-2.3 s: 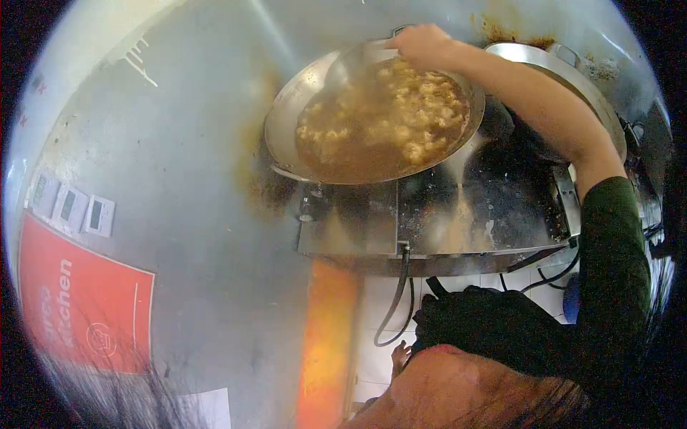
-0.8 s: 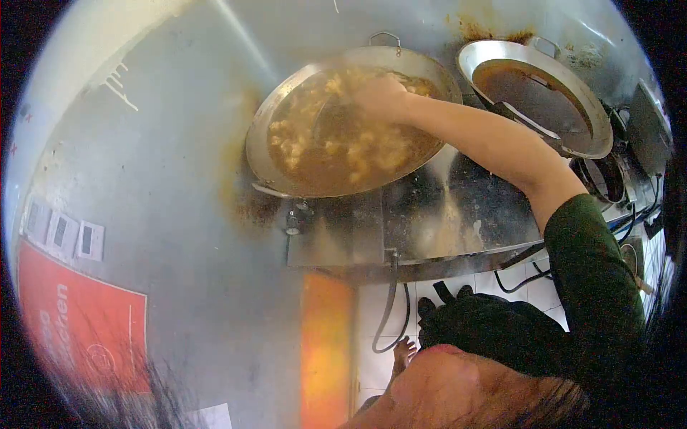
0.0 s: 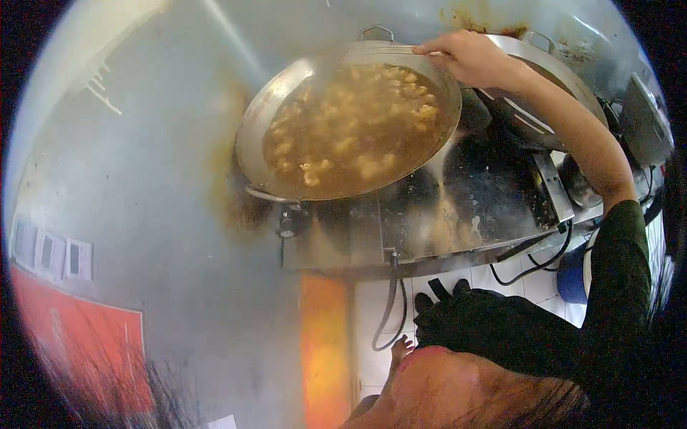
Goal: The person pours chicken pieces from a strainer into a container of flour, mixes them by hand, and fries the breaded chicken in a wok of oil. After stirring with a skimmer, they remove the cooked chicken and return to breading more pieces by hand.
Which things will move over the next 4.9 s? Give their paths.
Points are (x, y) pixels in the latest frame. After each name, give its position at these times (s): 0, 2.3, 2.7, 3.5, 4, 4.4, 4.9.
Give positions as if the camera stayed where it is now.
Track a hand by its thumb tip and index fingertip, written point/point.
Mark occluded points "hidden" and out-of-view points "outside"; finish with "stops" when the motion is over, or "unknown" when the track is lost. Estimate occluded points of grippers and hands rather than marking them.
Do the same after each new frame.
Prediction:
small round mesh skimmer: (338, 61) (626, 266) (640, 266) (648, 235) (643, 265) (653, 300) hidden
ladle with yellow wooden handle: hidden (635, 270) (635, 270) (633, 273) (632, 286) hidden hidden
left hand: (410, 338)/(410, 333) (610, 287)/(605, 285) (619, 287)/(615, 285) (631, 256)/(627, 255) (626, 275)/(621, 269) (616, 367)/(609, 375) unknown
right hand: (440, 56)/(424, 48) (572, 427)/outside (612, 370)/(610, 371) (640, 303)/(641, 302) (632, 314)/(631, 311) unknown

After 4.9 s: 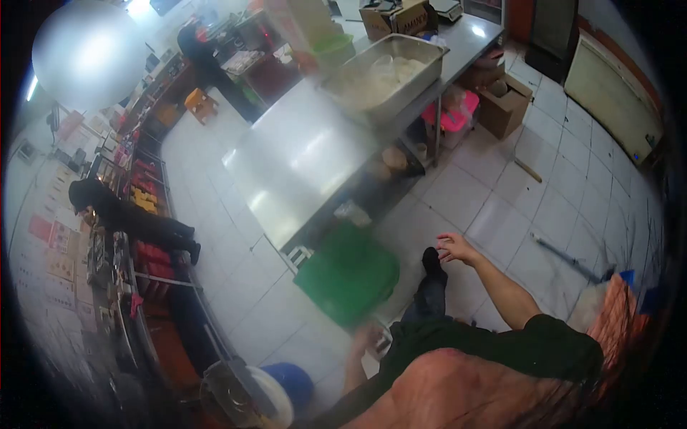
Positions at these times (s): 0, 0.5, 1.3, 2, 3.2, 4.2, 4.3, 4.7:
left hand: (372, 322)/(381, 331) (380, 67)/(384, 73) (394, 47)/(394, 50) (408, 43)/(406, 46) (395, 72)/(392, 80) (381, 73)/(377, 72) (378, 70)/(375, 72) (370, 64)/(370, 64)
right hand: (441, 242)/(440, 238) (406, 60)/(402, 58) (371, 53)/(368, 63) (386, 53)/(382, 60) (385, 39)/(380, 50) (394, 64)/(392, 65) (397, 65)/(393, 66) (398, 71)/(396, 74)

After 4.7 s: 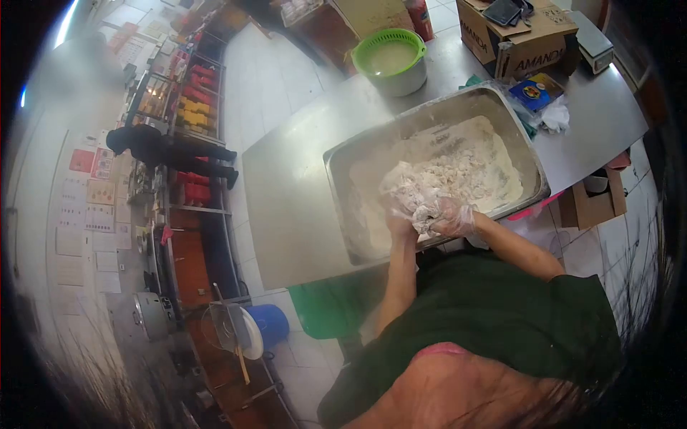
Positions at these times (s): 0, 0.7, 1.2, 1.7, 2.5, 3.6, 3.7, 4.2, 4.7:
flour-coated chicken pieces: (421, 195) (425, 198) (425, 210) (405, 219) (416, 179) (397, 155) (394, 155) (426, 183) (405, 164)
left hand: (393, 192)/(401, 178) (406, 198)/(406, 184) (382, 188)/(403, 172) (370, 189)/(402, 170) (407, 167)/(422, 173) (398, 159)/(407, 156) (395, 158)/(402, 153) (382, 187)/(375, 186) (403, 169)/(413, 174)
right hand: (429, 225)/(425, 223) (423, 214)/(416, 207) (422, 229)/(418, 225) (419, 245)/(415, 238) (411, 192)/(411, 195) (401, 173)/(398, 163) (402, 172)/(401, 163) (460, 167)/(460, 148) (413, 179)/(411, 171)

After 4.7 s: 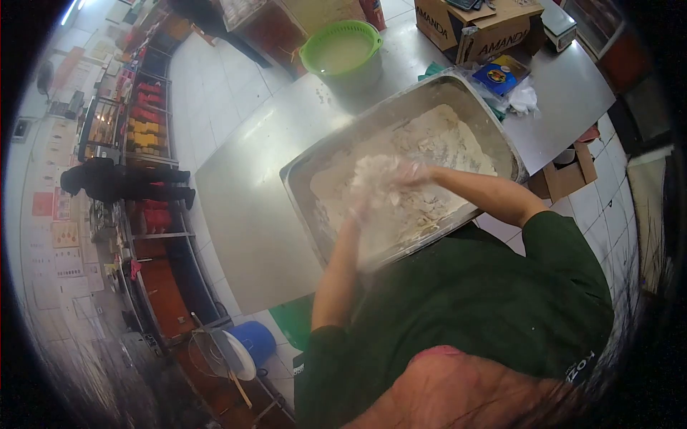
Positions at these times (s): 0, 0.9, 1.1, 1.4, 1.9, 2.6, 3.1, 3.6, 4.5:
flour-coated chicken pieces: (378, 177) (368, 168) (367, 168) (369, 170) (397, 198) (400, 190) (359, 193) (375, 207) (365, 196)
left hand: (370, 174)/(380, 176) (374, 171)/(368, 159) (364, 166)/(359, 155) (367, 171)/(364, 162) (360, 193)/(356, 185) (353, 172)/(349, 182) (344, 170)/(339, 177) (329, 167)/(329, 176) (329, 166)/(325, 177)
right hand: (383, 185)/(378, 175) (382, 177)/(370, 169) (384, 173)/(375, 166) (393, 166)/(382, 158) (408, 156)/(400, 143) (421, 151)/(426, 125) (356, 198)/(348, 170) (416, 218)/(384, 196) (374, 196)/(381, 186)

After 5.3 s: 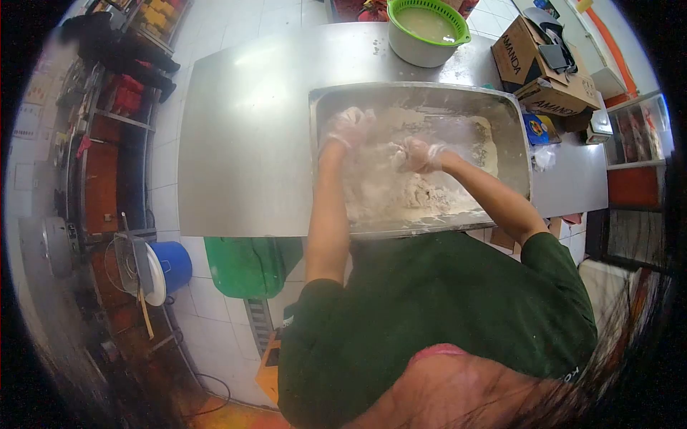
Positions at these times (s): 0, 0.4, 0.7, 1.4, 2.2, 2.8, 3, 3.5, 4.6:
flour-coated chicken pieces: (389, 163) (378, 169) (370, 168) (397, 153) (370, 160) (385, 166) (385, 163) (375, 173) (371, 173)
left hand: (375, 114)/(360, 123) (374, 113)/(361, 124) (371, 114)/(359, 123) (376, 146)/(378, 132) (368, 132)/(352, 128) (371, 126)/(354, 122) stops
right hand: (398, 166)/(394, 155) (384, 175)/(376, 158) (369, 179)/(363, 167) (411, 143)/(407, 143) (380, 170)/(378, 146) (400, 178)/(385, 163) (393, 172)/(380, 141) (386, 191)/(365, 157) (382, 187)/(363, 170)

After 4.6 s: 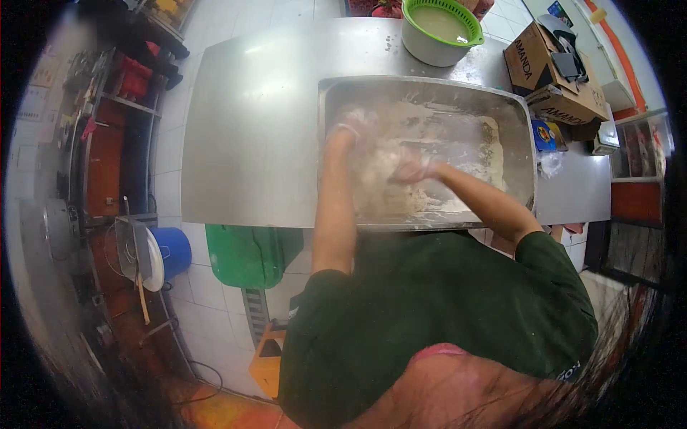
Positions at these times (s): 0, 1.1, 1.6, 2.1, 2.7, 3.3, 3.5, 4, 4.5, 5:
flour-coated chicken pieces: (378, 167) (391, 159) (392, 163) (376, 167) (393, 166) (386, 175) (390, 172) (389, 172) (395, 169) (397, 165)
right hand: (388, 182)/(369, 164) (401, 161)/(396, 147) (425, 145)/(418, 133) (396, 206)/(392, 169) (404, 173)/(402, 161) (402, 189)/(387, 173) (407, 178)/(397, 162) (413, 182)/(396, 163) (413, 177)/(402, 164) (417, 161)/(409, 152)

